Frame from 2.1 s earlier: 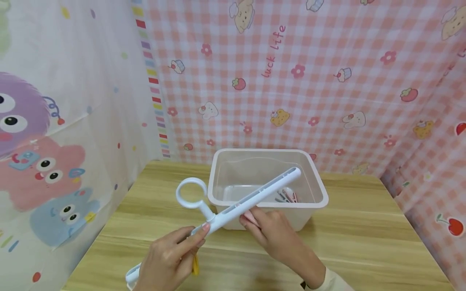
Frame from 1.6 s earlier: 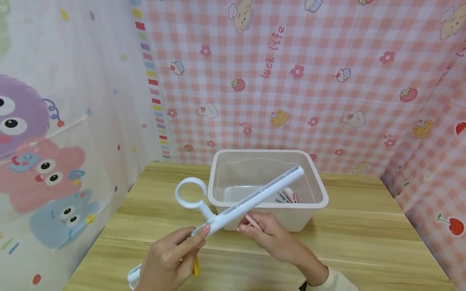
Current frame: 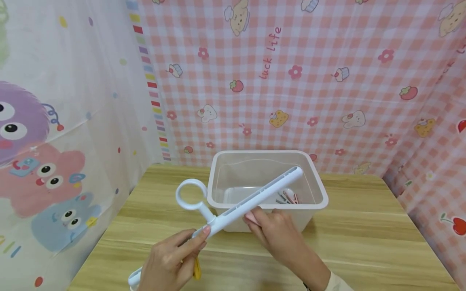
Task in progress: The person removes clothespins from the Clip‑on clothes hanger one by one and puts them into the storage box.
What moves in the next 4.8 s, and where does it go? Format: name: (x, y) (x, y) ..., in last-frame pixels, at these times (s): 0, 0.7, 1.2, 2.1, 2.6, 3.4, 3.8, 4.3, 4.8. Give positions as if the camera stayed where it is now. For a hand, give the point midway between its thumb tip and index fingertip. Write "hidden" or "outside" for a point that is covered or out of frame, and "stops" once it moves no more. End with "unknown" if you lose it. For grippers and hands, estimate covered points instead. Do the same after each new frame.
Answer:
pale blue clip-on clothes hanger: (216, 222) (214, 223) (209, 223) (201, 219) (197, 219) (198, 217) (199, 217) (202, 217) (206, 220)
pink clothespin: (251, 217) (250, 211) (253, 209) (283, 166) (286, 154) (284, 179) (259, 199) stops
left hand: (208, 233) (206, 232) (202, 231) (195, 229) (191, 228) (192, 227) (194, 227) (195, 227) (199, 229)
right hand: (246, 217) (250, 208) (251, 206) (283, 171) (285, 159) (280, 157) (281, 151) (283, 138) (274, 155)

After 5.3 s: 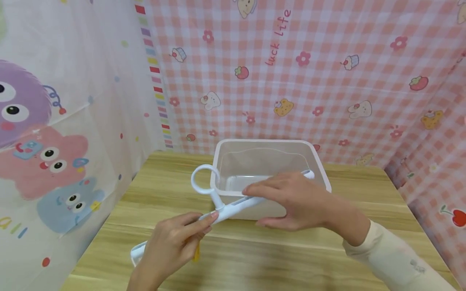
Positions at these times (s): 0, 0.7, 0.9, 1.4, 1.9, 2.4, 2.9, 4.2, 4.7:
pale blue clip-on clothes hanger: (224, 212) (233, 220) (236, 224) (241, 226) (254, 225) (290, 217) (332, 229) (358, 246) (360, 246)
white clothespin: hidden (142, 260) (144, 259) (148, 259) (171, 238) (190, 220) (222, 202) (257, 203) (260, 202)
beige clothespin: hidden hidden hidden hidden hidden (219, 226) (255, 220) (288, 232) (289, 231)
left hand: (215, 218) (222, 225) (225, 227) (230, 228) (227, 221) (181, 200) (220, 192) (268, 203) (265, 200)
right hand: (249, 206) (247, 219) (252, 225) (255, 228) (268, 227) (299, 225) (339, 238) (360, 254) (365, 255)

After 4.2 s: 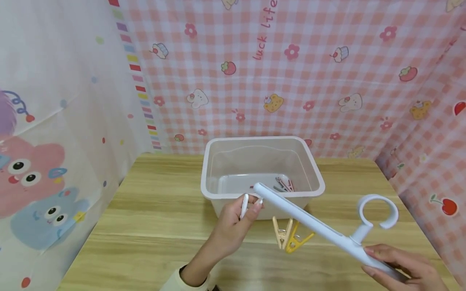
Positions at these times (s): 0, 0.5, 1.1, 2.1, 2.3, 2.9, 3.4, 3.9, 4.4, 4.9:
pale blue clip-on clothes hanger: (352, 246) (354, 246) (363, 247) (368, 250) (366, 249) (367, 250) (367, 251) stops
white clothespin: (248, 206) (251, 206) (253, 204) (255, 203) (255, 202) (257, 204) (259, 206) (256, 205) stops
beige clothespin: (282, 234) (282, 234) (288, 234) (290, 235) (291, 236) (292, 235) (292, 235) (292, 237) stops
right hand: (355, 254) (360, 256) (367, 256) (372, 257) (371, 256) (372, 258) (372, 258) (372, 261) stops

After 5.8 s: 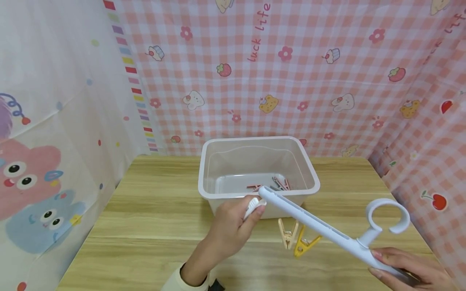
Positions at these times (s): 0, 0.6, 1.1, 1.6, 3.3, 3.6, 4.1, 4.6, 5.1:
pale blue clip-on clothes hanger: (360, 249) (360, 250) (359, 252) (357, 252) (359, 250) (360, 250) (380, 247) stops
white clothespin: (253, 206) (252, 205) (248, 204) (249, 203) (260, 208) (257, 207) (242, 184) (239, 148) (240, 132)
beige clothespin: (288, 235) (288, 236) (287, 241) (285, 238) (287, 236) (287, 235) (309, 220) stops
left hand: (259, 207) (257, 210) (260, 208) (261, 206) (260, 200) (258, 198) (245, 181) (240, 153) (239, 137)
right hand: (365, 257) (366, 257) (365, 261) (362, 264) (364, 260) (367, 258) (383, 253) unknown

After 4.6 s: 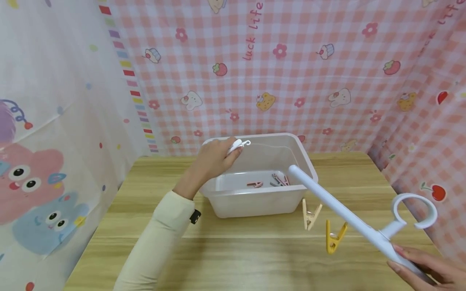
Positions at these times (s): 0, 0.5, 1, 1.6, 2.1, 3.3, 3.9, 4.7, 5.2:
pale blue clip-on clothes hanger: (376, 238) (377, 238) (377, 238) (377, 238) (377, 237) (374, 234) (372, 234) (365, 237) (365, 239)
white clothespin: (236, 145) (237, 131) (234, 129) (236, 139) (233, 188) stops
left hand: (238, 151) (237, 136) (233, 135) (239, 141) (247, 136) (266, 162) (288, 183) (306, 210) (303, 215)

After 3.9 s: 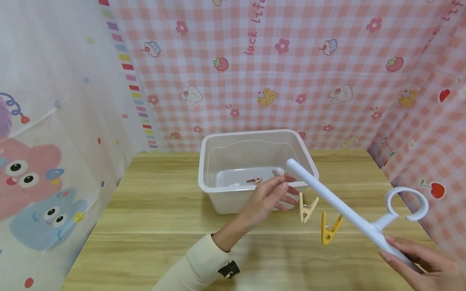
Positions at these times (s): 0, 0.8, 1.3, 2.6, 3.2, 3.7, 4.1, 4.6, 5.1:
beige clothespin: (307, 209) (300, 214) (301, 215) (298, 206) stops
left hand: (289, 180) (307, 208) (305, 213) (296, 211) (303, 211) (303, 212) (299, 213) (296, 211) (299, 214)
right hand: (377, 238) (371, 246) (368, 245) (372, 247) (376, 250) stops

